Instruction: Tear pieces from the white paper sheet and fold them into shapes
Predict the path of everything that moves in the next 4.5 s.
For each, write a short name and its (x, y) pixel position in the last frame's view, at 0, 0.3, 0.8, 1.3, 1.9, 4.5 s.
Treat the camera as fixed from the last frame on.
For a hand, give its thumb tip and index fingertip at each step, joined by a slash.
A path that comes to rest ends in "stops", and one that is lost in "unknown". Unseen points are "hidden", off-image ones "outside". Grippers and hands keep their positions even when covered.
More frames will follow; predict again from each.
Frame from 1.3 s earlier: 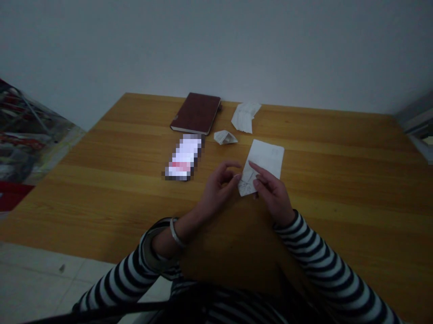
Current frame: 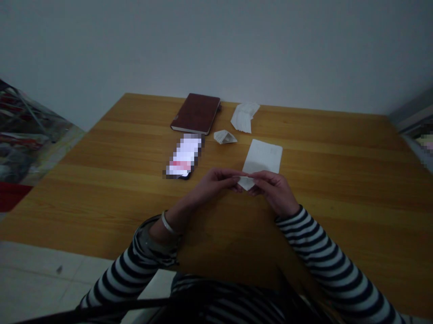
folded white paper piece: (246, 183) (243, 186) (244, 189) (245, 181) (249, 188) (241, 174)
left hand: (241, 181)/(248, 178) (240, 175)/(244, 178) (243, 185)/(245, 191) (241, 179)/(242, 182) (244, 184)/(240, 196) (241, 183)/(245, 185)
right hand: (253, 180)/(249, 178) (252, 181)/(248, 186) (255, 181)/(247, 187) (253, 178)/(248, 171) (253, 175)/(255, 190) (238, 179)/(232, 167)

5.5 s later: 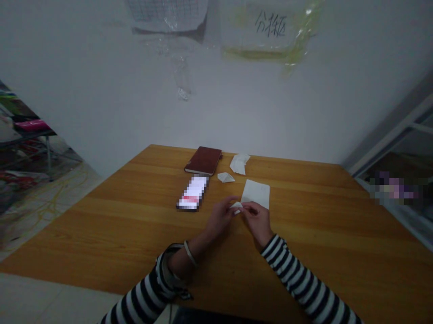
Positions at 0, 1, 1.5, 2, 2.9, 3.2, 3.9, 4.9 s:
right hand: (240, 208)/(240, 206) (241, 205)/(238, 206) (241, 205)/(239, 203) (243, 203)/(241, 203) (246, 207)/(249, 205) (245, 209)/(248, 209) (249, 209)/(245, 206) (248, 209)/(244, 209)

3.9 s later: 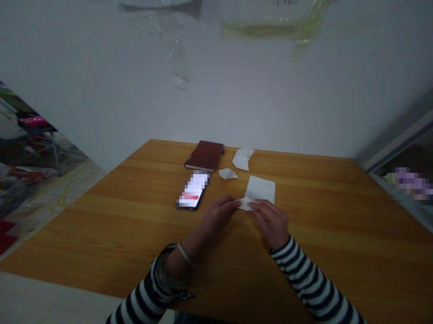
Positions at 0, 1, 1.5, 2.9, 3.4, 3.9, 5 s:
folded white paper piece: (244, 204) (244, 203) (244, 204) (242, 211) (238, 202) (240, 207) (240, 197)
folded white paper piece: (228, 174) (228, 174) (228, 174) (228, 174) (228, 174) (228, 174) (246, 209)
left hand: (237, 208)/(241, 206) (236, 204)/(239, 206) (242, 207)/(237, 208) (243, 212)/(241, 211) (238, 198)/(240, 203) (240, 203)/(242, 210) (248, 196)/(249, 194)
right hand: (254, 210)/(249, 207) (252, 209)/(248, 210) (247, 210)/(247, 213) (245, 208)/(244, 209) (248, 206)/(245, 202) (243, 215)/(241, 214) (248, 206)/(244, 212)

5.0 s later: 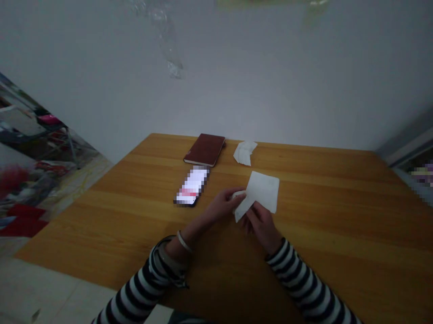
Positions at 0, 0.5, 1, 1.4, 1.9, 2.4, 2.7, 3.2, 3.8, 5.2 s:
folded white paper piece: (239, 194) (238, 195) (243, 197) (246, 198) (244, 193) (231, 166) (233, 162) (229, 165) stops
folded white paper piece: (244, 208) (245, 210) (244, 210) (247, 206) (243, 205) (224, 170) stops
white lined paper sheet: (263, 191) (263, 191) (263, 191) (263, 191) (263, 191) (263, 191) (263, 191) (262, 187) (260, 185) (260, 181)
left hand: (246, 195)/(249, 191) (243, 199)/(241, 186) (241, 199)/(244, 186) (251, 210)/(253, 193) (242, 199)/(243, 185) (230, 169)/(227, 161) (232, 169)/(230, 160) (243, 201)/(246, 189) (246, 195)/(249, 189) (245, 177)/(247, 186)
right hand: (245, 206)/(242, 212) (244, 207)/(242, 215) (241, 210)/(242, 219) (244, 208)/(246, 218) (242, 207)/(239, 211) (255, 204)/(256, 193) (254, 204)/(255, 195) (259, 199)/(256, 201) (259, 200)/(257, 202) (267, 195)/(264, 188)

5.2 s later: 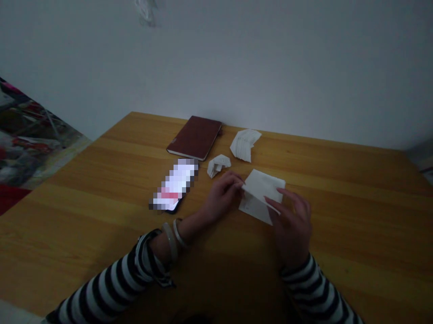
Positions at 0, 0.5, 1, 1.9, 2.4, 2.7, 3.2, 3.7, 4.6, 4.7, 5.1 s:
white lined paper sheet: (262, 191) (239, 213) (247, 206) (250, 210) (251, 210) (250, 211) (249, 211) (249, 211) (243, 209) (249, 207) (253, 205)
left hand: (243, 183)/(244, 194) (235, 207)/(236, 193) (233, 211)/(241, 205) (236, 209)/(243, 203) (233, 211)/(240, 205) (232, 211)/(239, 203) (233, 210)/(240, 205) (232, 209)/(236, 203) (250, 219)/(240, 206) (246, 215)/(238, 201) (228, 199)/(230, 192)
right hand: (270, 207)/(266, 198) (255, 234)/(245, 220) (259, 220)/(257, 224) (260, 216)/(273, 198) (264, 215)/(266, 231) (262, 217)/(260, 229) (260, 215)/(258, 214) (257, 218)/(261, 210) (257, 219)/(255, 202) (260, 217)/(257, 202) (264, 217)/(261, 201)

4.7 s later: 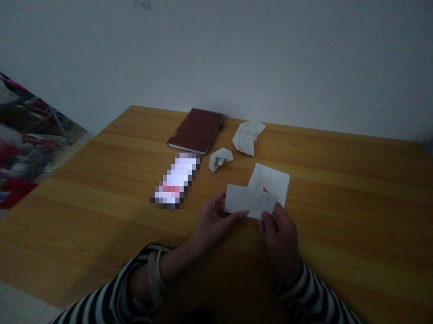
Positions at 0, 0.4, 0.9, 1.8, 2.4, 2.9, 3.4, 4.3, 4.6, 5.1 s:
white lined paper sheet: (250, 202) (254, 200) (248, 207) (246, 210) (246, 215) (247, 220) (228, 197) (239, 219) (239, 226) (245, 235)
left hand: (248, 210)/(239, 195) (228, 193)/(231, 187) (242, 213)/(239, 201) (230, 216)/(239, 216) (222, 211)/(231, 216) (230, 223)/(241, 225) (207, 196)/(214, 202) (242, 220)/(251, 212) (229, 203)/(232, 202) (235, 221)/(237, 225)
right hand: (262, 212)/(259, 197) (266, 212)/(264, 196) (248, 219)/(257, 195) (258, 218)/(258, 215) (265, 219)/(263, 223) (254, 225)/(249, 226) (278, 207)/(275, 208) (251, 214)/(245, 212) (251, 220)/(246, 219) (250, 225)/(247, 221)

